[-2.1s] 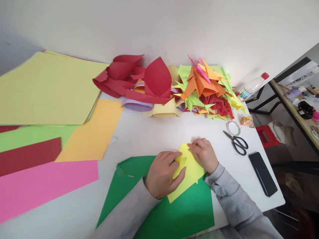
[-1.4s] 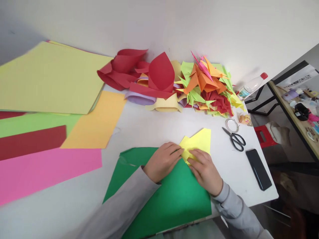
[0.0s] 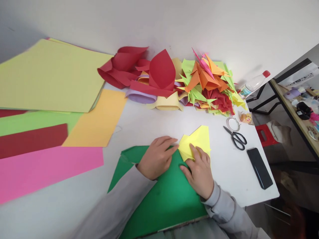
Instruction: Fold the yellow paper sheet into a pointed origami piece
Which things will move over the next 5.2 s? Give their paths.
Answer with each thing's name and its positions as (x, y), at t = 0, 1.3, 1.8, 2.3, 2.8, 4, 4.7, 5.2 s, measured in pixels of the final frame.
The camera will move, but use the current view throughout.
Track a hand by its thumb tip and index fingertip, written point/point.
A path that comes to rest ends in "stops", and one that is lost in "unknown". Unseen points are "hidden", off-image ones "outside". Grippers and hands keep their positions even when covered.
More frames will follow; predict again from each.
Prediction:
left hand: (169, 151)/(180, 147) (172, 151)/(180, 150) (175, 154)/(182, 151) (179, 162)/(189, 155) (182, 166)/(188, 157) (180, 167)/(185, 151) (180, 166)/(184, 156) (178, 170)/(185, 161)
right hand: (181, 167)/(185, 167) (178, 168)/(185, 167) (178, 169)/(185, 167) (181, 171)/(185, 165) (190, 172)/(188, 164) (184, 172)/(186, 160) stops

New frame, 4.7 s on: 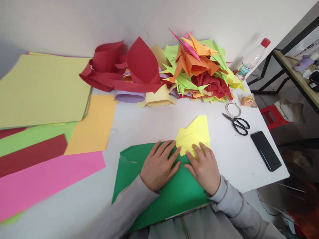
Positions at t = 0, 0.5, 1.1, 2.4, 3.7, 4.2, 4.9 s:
left hand: (179, 159)/(182, 149) (178, 163)/(184, 154) (182, 162)/(184, 148) (185, 163)/(186, 148) (185, 164)/(182, 146) (186, 159)/(185, 146) (187, 161)/(186, 146)
right hand: (185, 164)/(186, 152) (185, 164)/(185, 152) (185, 163)/(185, 152) (193, 164)/(198, 150) (185, 163)/(191, 147) (193, 158)/(194, 150) (183, 158)/(187, 145)

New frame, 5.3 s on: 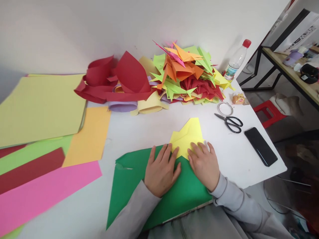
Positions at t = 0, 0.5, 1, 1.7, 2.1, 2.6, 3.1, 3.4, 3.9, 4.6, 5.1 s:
left hand: (179, 161)/(179, 149) (175, 160)/(176, 147) (175, 161)/(175, 148) (176, 161)/(176, 147) (177, 161)/(176, 145) (176, 163)/(174, 146) (174, 161)/(173, 144) (175, 160)/(172, 145) (176, 161)/(176, 148) stops
right hand: (188, 156)/(187, 150) (189, 157)/(187, 150) (177, 160)/(179, 147) (177, 160)/(178, 147) (189, 158)/(189, 149) (173, 162)/(176, 146) (185, 159)/(185, 149) (183, 161)/(185, 149) (178, 160)/(183, 148) (183, 157)/(184, 149) (191, 159)/(190, 151)

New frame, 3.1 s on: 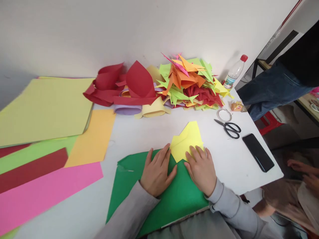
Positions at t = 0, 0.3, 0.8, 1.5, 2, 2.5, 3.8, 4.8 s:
folded bright yellow paper: (188, 143) (189, 143) (189, 143) (188, 143) (188, 144) (188, 145) (189, 144) (192, 156)
left hand: (175, 164)/(174, 147) (175, 163)/(173, 148) (176, 165)/(176, 152) (177, 163)/(176, 152) (176, 164)/(175, 152) (181, 170)/(184, 159) (173, 176)/(180, 163) (175, 155)/(172, 154)
right hand: (185, 162)/(185, 153) (183, 164)/(185, 153) (178, 164)/(183, 152) (183, 160)/(185, 153) (191, 163)/(190, 155) (184, 168)/(184, 156) (179, 170)/(179, 160) (182, 161)/(181, 153)

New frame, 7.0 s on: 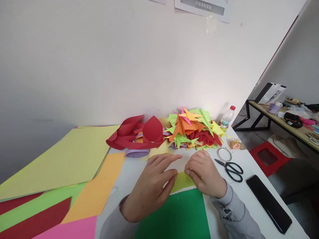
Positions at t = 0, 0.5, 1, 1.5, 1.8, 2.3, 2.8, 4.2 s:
folded bright yellow paper: (182, 181) (180, 181) (182, 184) (182, 185) (182, 180) (185, 174) (184, 181) (179, 195)
left hand: (173, 172)/(177, 179) (167, 172)/(172, 177) (174, 173)/(179, 168) (176, 173)/(182, 178) (172, 171)/(177, 177) (165, 166)/(170, 166) (176, 171)/(178, 169) (178, 169)/(173, 167)
right hand: (187, 169)/(185, 175) (188, 167)/(187, 173) (186, 169)/(186, 176) (185, 171)/(183, 178) (188, 167)/(186, 174) (196, 158)/(195, 165) (188, 164)/(188, 171) (181, 175)/(190, 172)

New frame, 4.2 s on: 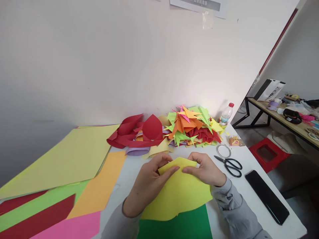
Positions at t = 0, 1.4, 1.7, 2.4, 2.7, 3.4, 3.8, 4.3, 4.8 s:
folded bright yellow paper: (178, 189) (179, 176) (178, 172) (178, 171) (178, 170) (180, 179) (181, 186) (182, 183) (181, 188)
left hand: (177, 165)/(171, 163) (176, 165)/(173, 153) (171, 164)/(168, 148) (175, 166)/(173, 160) (174, 164)/(167, 172) (177, 166)/(170, 180) (181, 168)/(179, 177) (181, 167)/(176, 181) (179, 166)/(184, 170)
right hand: (179, 170)/(188, 168) (180, 170)/(189, 165) (181, 169)/(186, 163) (182, 166)/(192, 165) (186, 159)/(196, 166) (182, 164)/(188, 169) (181, 164)/(186, 171) (183, 163)/(185, 170) (182, 165)/(181, 171)

